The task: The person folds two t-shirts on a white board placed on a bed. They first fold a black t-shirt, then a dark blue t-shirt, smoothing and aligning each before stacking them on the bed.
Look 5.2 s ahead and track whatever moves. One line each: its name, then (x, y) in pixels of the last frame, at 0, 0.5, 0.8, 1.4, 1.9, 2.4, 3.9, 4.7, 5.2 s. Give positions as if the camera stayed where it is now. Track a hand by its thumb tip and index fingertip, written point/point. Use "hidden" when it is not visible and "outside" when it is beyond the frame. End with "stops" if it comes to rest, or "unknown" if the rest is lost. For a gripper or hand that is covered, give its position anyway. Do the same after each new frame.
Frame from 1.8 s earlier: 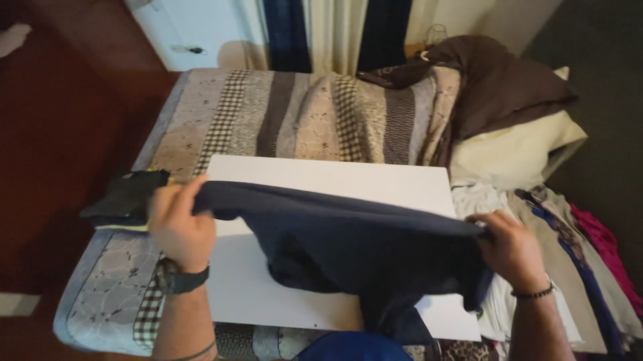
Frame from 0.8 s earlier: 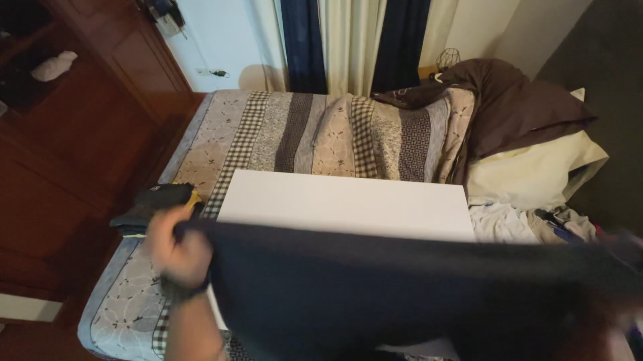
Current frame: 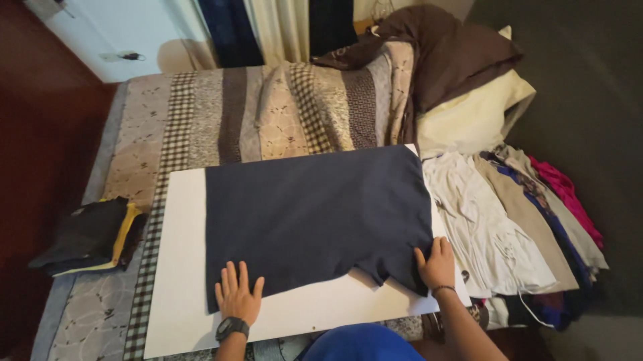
dark blue t-shirt: (320, 219) (313, 223) (316, 221) (323, 215) (318, 217) (317, 214) (327, 218) (334, 226) (331, 234)
left hand: (262, 281)/(241, 264) (246, 302)/(224, 282) (251, 270)/(233, 254) (259, 208)/(244, 198) (251, 165)/(236, 159) (247, 156)/(231, 152) (234, 287)/(207, 277) (252, 332)/(236, 301) (240, 345)/(239, 323)
right hand: (416, 251)/(435, 242) (430, 255)/(435, 250) (424, 203)/(426, 210) (425, 176)/(432, 180) (398, 146)/(402, 149) (408, 139)/(418, 137) (424, 233)/(446, 215) (427, 308)/(424, 265) (449, 313)/(427, 292)

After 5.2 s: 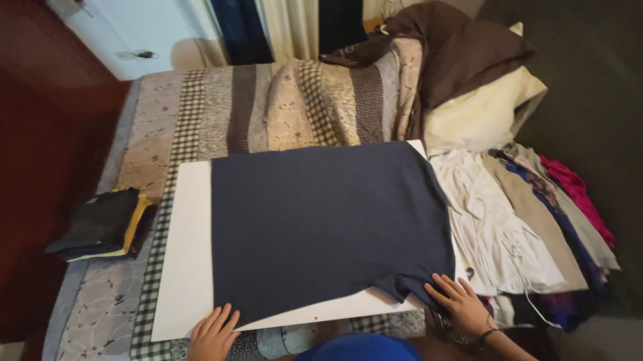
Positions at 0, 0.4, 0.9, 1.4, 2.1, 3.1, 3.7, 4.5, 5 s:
dark blue t-shirt: (332, 227) (331, 233) (330, 207) (324, 205) (323, 200) (326, 207) (325, 230) (322, 232) (332, 227)
left hand: (239, 332)/(239, 311) (218, 332)/(224, 318) (205, 258)/(207, 268) (208, 232)/(208, 239) (218, 225)/(210, 227) (221, 267)/(206, 258) (206, 296)/(191, 288) (420, 223)/(409, 206) (398, 199)/(390, 196)
right hand: (448, 309)/(426, 286) (463, 302)/(445, 285) (443, 216)/(437, 221) (430, 191)/(430, 196) (427, 181)/(430, 190) (437, 230)/(443, 226) (439, 262)/(445, 259) (443, 265)/(447, 257) (450, 255)/(456, 247)

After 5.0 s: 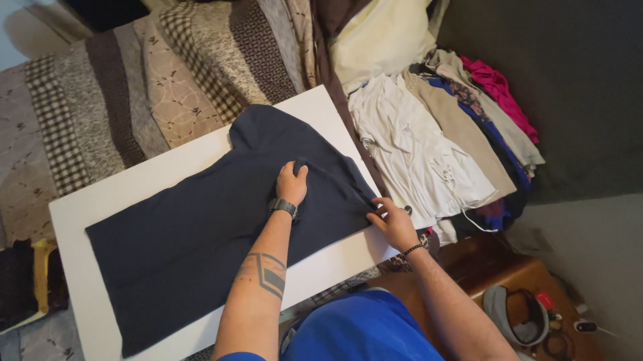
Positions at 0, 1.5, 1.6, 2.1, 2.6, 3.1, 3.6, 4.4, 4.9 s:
dark blue t-shirt: (241, 223) (240, 220) (242, 221) (239, 219) (226, 232) (219, 233) (219, 233) (228, 231) (235, 236)
left hand: (305, 167)/(298, 164) (285, 225)/(282, 222) (285, 224)/(282, 222) (286, 226)/(275, 221) (213, 274)/(207, 267) (150, 325)/(126, 315) (150, 306)/(126, 296) (142, 317)/(115, 305) (148, 322)/(120, 310)
right hand: (367, 216)/(373, 203) (309, 198)/(319, 183) (318, 190)/(325, 182) (322, 201)/(334, 177) (304, 219)/(298, 199) (264, 250)/(251, 231) (244, 245)/(234, 233) (323, 218)/(329, 193) (330, 217)/(339, 198)

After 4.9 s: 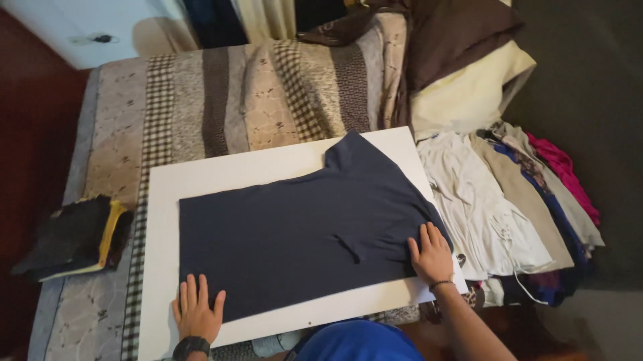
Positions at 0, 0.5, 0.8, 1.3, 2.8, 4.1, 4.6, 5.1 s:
dark blue t-shirt: (316, 237) (311, 237) (312, 237) (308, 236) (307, 252) (313, 262) stops
left hand: (223, 294)/(202, 276) (232, 255)/(212, 240) (232, 228)/(214, 217) (226, 209)/(210, 199) (189, 230)/(189, 222) (187, 276)/(192, 262) (186, 287)/(191, 274) (193, 298)/(197, 286)
right hand: (410, 240)/(423, 225) (410, 203)/(419, 191) (403, 188)/(413, 185) (398, 177)/(409, 174) (400, 194)/(403, 189) (413, 243)/(416, 238) (414, 248)/(419, 246) (428, 221)/(432, 223)

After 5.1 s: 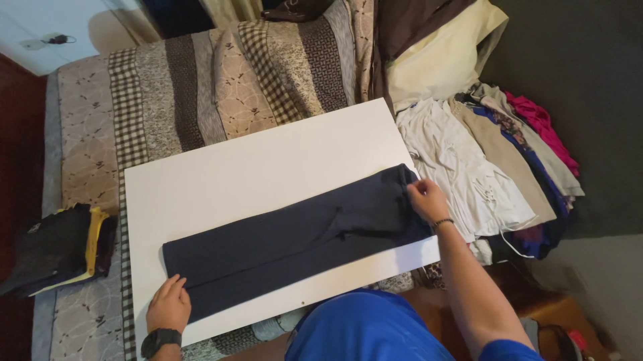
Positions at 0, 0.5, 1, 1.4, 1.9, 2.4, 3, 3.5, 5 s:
left hand: (182, 291)/(184, 279) (182, 290)/(187, 280) (169, 290)/(175, 281) (184, 301)/(185, 286) (326, 255)/(324, 246) (293, 241)/(277, 244) (212, 263)/(188, 254) (154, 282)/(140, 270) (218, 245)/(194, 235)
right hand: (407, 188)/(411, 189) (394, 169)/(398, 157) (333, 238)/(329, 232) (331, 244)/(329, 238) (329, 242)/(328, 237) (331, 246)/(331, 240) (328, 244)/(326, 239) (328, 246)/(325, 240) (368, 210)/(373, 188)

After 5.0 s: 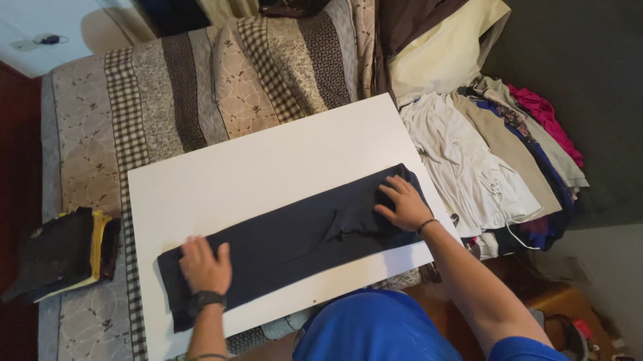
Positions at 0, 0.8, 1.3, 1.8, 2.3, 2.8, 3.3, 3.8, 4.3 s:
left hand: (227, 246)/(202, 237) (351, 217)/(342, 214) (333, 215)/(332, 210) (337, 219)/(330, 206) (327, 259)/(316, 240) (333, 269)/(334, 265) (329, 251)/(318, 256) (288, 266)/(279, 279) (220, 291)/(208, 297)
right hand: (377, 208)/(381, 185) (394, 213)/(400, 206) (391, 196)/(382, 189) (392, 198)/(391, 185) (383, 192)/(384, 178) (327, 240)/(324, 237) (330, 240)/(323, 237) (327, 241)/(319, 238) (325, 245)/(320, 241)

